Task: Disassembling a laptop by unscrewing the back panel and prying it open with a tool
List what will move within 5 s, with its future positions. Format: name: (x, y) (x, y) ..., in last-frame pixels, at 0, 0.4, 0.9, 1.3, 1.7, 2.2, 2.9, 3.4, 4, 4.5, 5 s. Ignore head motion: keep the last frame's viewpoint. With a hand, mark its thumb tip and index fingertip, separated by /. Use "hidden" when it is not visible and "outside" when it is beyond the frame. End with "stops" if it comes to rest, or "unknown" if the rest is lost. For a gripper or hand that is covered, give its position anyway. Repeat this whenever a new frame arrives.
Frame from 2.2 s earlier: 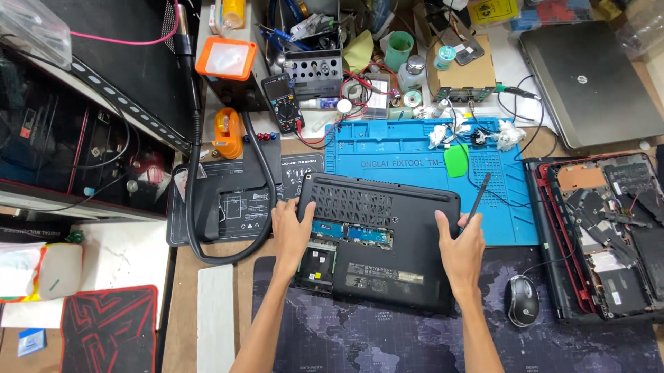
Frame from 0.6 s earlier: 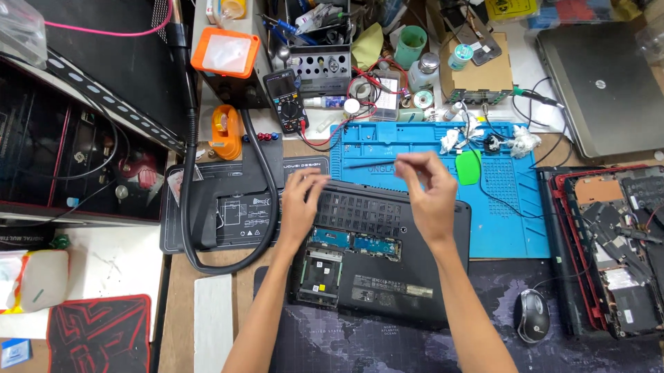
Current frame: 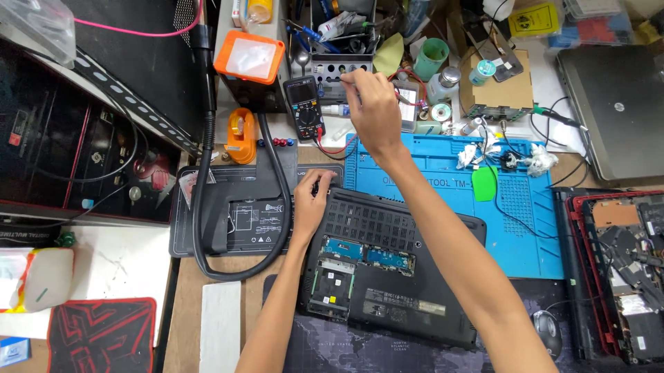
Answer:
black laptop with open underside bays: (392, 267) (391, 267) (391, 267) (391, 267) (391, 267) (393, 269) (398, 274) (399, 272) (404, 255) (398, 252) (393, 263)
black screwdriver with blue cap: hidden hidden hidden (322, 92) (327, 96) (415, 175) (490, 254) (485, 266) (487, 267) (486, 270) (426, 227)
left hand: (325, 172)/(337, 174) (326, 173)/(337, 176) (325, 174)/(336, 176) (326, 174)/(337, 176) (325, 173)/(335, 176) (334, 179)/(341, 176) (344, 236)/(329, 213) (340, 228)/(314, 217) (343, 195)/(327, 188) (336, 203)/(326, 188) (281, 250)/(285, 242)
right hand: (344, 82)/(342, 81) (351, 71)/(351, 74) (329, 82)/(329, 82) (319, 97)/(320, 84) (325, 95)/(321, 89) (403, 179)/(404, 168) (477, 260)/(490, 249) (473, 265)/(483, 280) (467, 264)/(483, 287) (467, 267)/(484, 272) (415, 228)/(422, 221)

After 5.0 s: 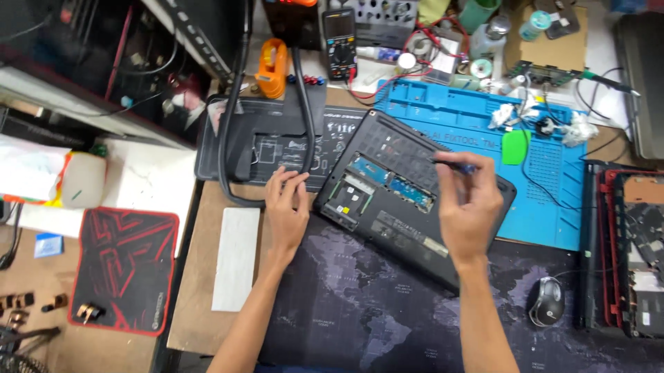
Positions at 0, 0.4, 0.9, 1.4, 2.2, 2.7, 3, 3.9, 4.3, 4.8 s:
black screwdriver with blue cap: (452, 165) (344, 187) (318, 194) (316, 195) (317, 193) (310, 186) (310, 186) (311, 190) stops
left hand: (301, 183)/(307, 175) (302, 199)/(307, 189) (321, 209)/(321, 204) (321, 206)/(319, 205) stops
right hand: (441, 166)/(450, 159) (339, 191)/(358, 179) (314, 200)/(323, 195) (319, 195)/(319, 192) (318, 195)/(321, 190) (314, 193)/(311, 184) (315, 191)/(308, 183) (314, 195)/(309, 186) (319, 195)/(320, 185) (314, 198)/(318, 187)

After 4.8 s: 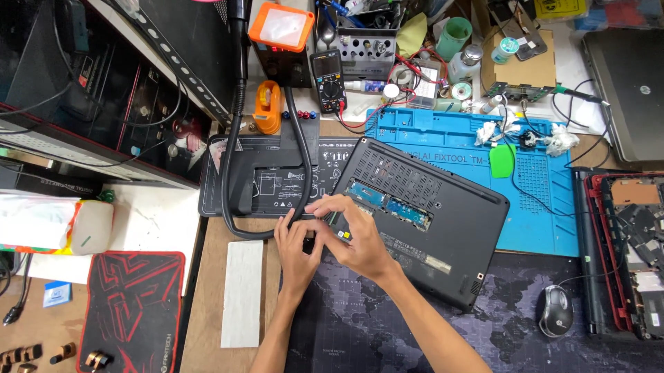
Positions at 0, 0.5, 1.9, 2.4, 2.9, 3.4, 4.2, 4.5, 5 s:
black screwdriver with blue cap: (313, 218) (315, 219) (331, 204) (331, 228) (344, 230) (414, 180) (479, 121) (478, 119) (436, 167)
left hand: (321, 233)/(315, 232) (321, 234)/(316, 234) (318, 227)/(317, 230) (323, 231)/(327, 234) (337, 230)/(332, 240) (340, 190)/(343, 191) (356, 170)/(362, 157) (355, 169)/(361, 157) (336, 172)/(347, 159)
right hand: (312, 225)/(316, 215) (316, 224)/(312, 216) (334, 212)/(323, 192) (331, 234)/(331, 228) (344, 235)/(349, 234) (405, 187)/(400, 182) (471, 123)/(472, 117) (470, 122)/(473, 115) (436, 176)/(431, 156)

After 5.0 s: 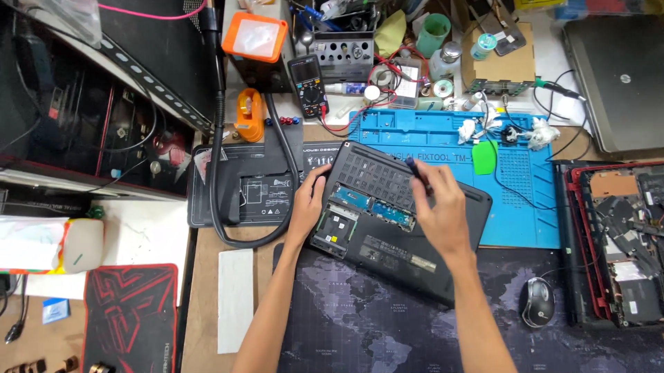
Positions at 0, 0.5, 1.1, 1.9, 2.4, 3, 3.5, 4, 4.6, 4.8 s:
black screwdriver with blue cap: (417, 172) (422, 211) (463, 225) (341, 201) (359, 198) (486, 170) (470, 165) (474, 151) (422, 144) (419, 140)
left hand: (321, 179)/(332, 165) (319, 188)/(329, 174) (331, 194)/(334, 177) (321, 218)/(307, 196) (322, 218)/(318, 203) (391, 203)/(392, 193) (436, 181)/(438, 170) (405, 168)/(402, 159) (397, 166)/(393, 155) (395, 166)/(396, 156)
right hand: (418, 181)/(412, 162) (420, 210)/(432, 204) (471, 225)/(485, 220) (334, 206)/(335, 194) (354, 200)/(356, 191) (494, 165)/(527, 162) (465, 160)/(491, 154) (477, 144)/(506, 136) (426, 138)/(444, 125) (413, 135)/(436, 125)

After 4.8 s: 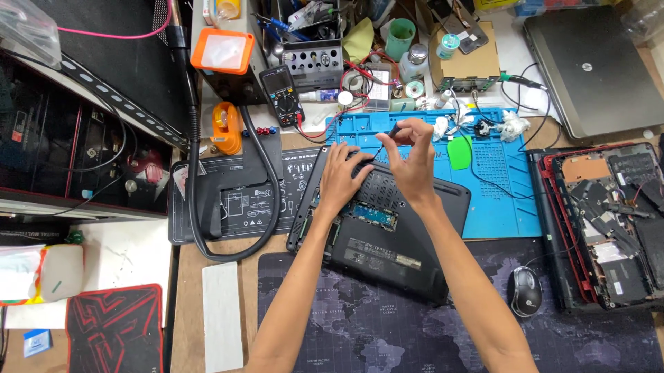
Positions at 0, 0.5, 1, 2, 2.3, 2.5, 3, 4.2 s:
right hand: (382, 135)/(402, 122) (383, 130)/(402, 118) (378, 132)/(397, 122) (379, 124)/(388, 113) (384, 125)/(389, 115) (387, 124)/(396, 115) (379, 130)/(389, 118) (385, 123)/(401, 115)

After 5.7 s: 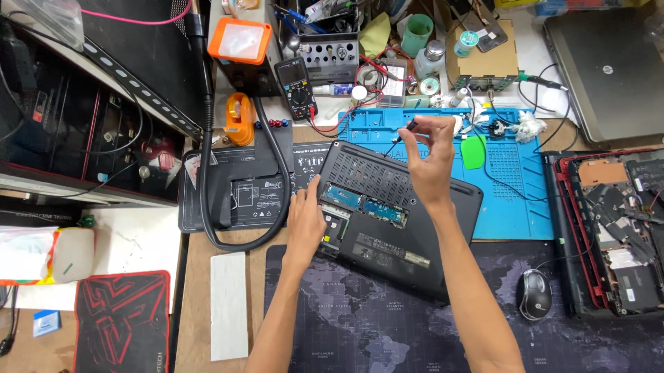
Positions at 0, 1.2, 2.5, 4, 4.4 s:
black laptop with open underside bays: (390, 222) (391, 243) stops
black screwdriver with blue cap: (400, 137) (385, 155) (382, 159) (380, 164) (379, 164)
left hand: (315, 209)/(317, 179) (357, 187)/(353, 173) (372, 179)/(372, 176) stops
right hand: (404, 132)/(418, 122) (376, 152)/(392, 139) (386, 151)/(394, 141) (384, 160)/(387, 150) (380, 161)/(390, 150)

